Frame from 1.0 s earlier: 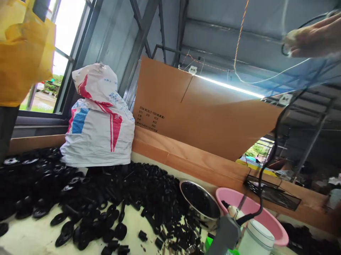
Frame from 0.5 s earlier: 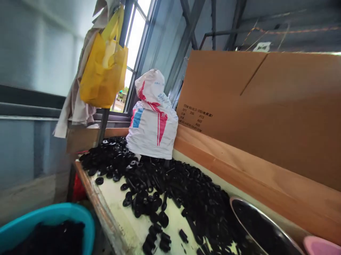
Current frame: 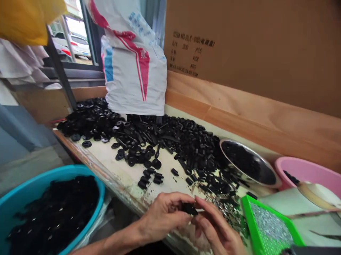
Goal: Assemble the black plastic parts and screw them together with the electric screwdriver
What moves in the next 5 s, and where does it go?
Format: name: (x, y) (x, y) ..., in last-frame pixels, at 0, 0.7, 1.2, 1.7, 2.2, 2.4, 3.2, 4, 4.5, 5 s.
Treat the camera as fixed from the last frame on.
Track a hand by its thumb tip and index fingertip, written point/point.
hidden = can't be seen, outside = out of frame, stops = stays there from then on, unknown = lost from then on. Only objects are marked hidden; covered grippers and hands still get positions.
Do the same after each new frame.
black plastic hub with round flange: (189, 208) (189, 209) (194, 200) (197, 193) (208, 194) (207, 197) (201, 197) (204, 203) (205, 209) (221, 223)
black plastic lever arm: hidden hidden hidden hidden (193, 199) (195, 200) (192, 205) (198, 208) (192, 225) (207, 236)
left hand: (191, 221)/(199, 206) (186, 218)/(195, 197) (174, 175)/(181, 176) (172, 146)/(171, 147) (201, 207)/(203, 192) (200, 214)/(201, 192) (195, 211)/(196, 187) (197, 217)/(204, 193) (202, 203)/(202, 204) (216, 216)/(220, 224)
right hand: (203, 219)/(198, 203) (197, 212)/(190, 205) unknown

